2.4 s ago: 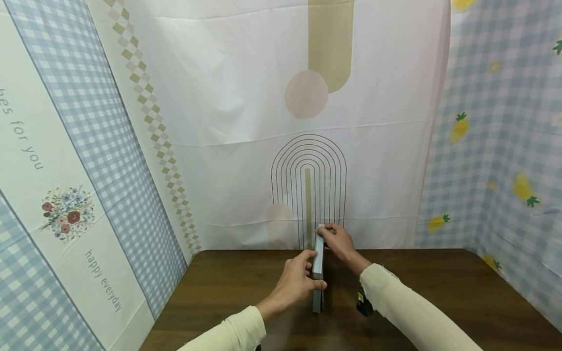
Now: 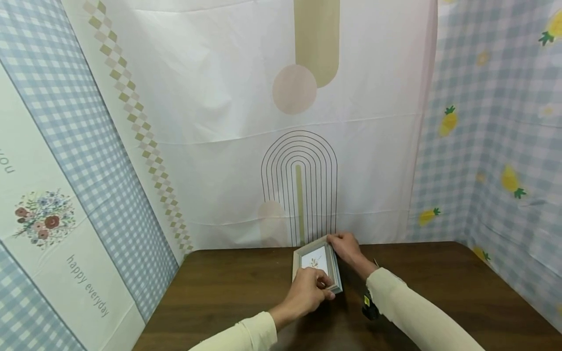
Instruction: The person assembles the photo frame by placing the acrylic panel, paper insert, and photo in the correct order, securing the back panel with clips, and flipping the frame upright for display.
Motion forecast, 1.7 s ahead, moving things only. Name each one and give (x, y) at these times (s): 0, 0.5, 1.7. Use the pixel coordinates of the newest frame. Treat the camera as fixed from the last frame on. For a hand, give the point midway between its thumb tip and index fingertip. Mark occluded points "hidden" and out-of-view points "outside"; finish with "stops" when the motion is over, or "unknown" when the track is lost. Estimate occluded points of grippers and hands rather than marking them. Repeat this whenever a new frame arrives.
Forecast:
left hand: (337, 292) (339, 297) (341, 308)
right hand: (331, 242) (338, 248) (337, 259)

